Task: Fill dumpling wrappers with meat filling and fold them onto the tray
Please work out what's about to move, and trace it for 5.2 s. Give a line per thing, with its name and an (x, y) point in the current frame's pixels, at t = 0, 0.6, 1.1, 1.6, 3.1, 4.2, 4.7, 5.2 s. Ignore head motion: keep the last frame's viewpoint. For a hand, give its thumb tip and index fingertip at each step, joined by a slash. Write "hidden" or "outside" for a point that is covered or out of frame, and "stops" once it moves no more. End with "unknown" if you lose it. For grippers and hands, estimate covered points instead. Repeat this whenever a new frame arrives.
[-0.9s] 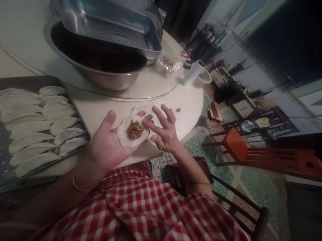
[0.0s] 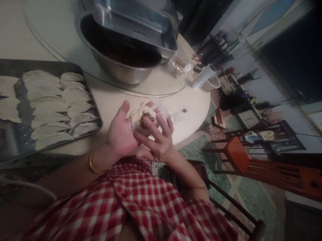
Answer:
left hand: (130, 102)/(152, 104) (134, 105)/(154, 107) (138, 109)/(157, 109) (132, 105)/(156, 107) (122, 98)/(145, 98) (125, 96)/(145, 97) (124, 98)/(146, 98) (121, 95)/(146, 97)
right hand: (134, 160)/(132, 137) (185, 110)/(180, 112) (152, 126)/(148, 115) (132, 141)/(131, 121) (134, 149)/(135, 129) (186, 116)/(183, 113) (129, 147)/(130, 125) (138, 150)/(140, 132)

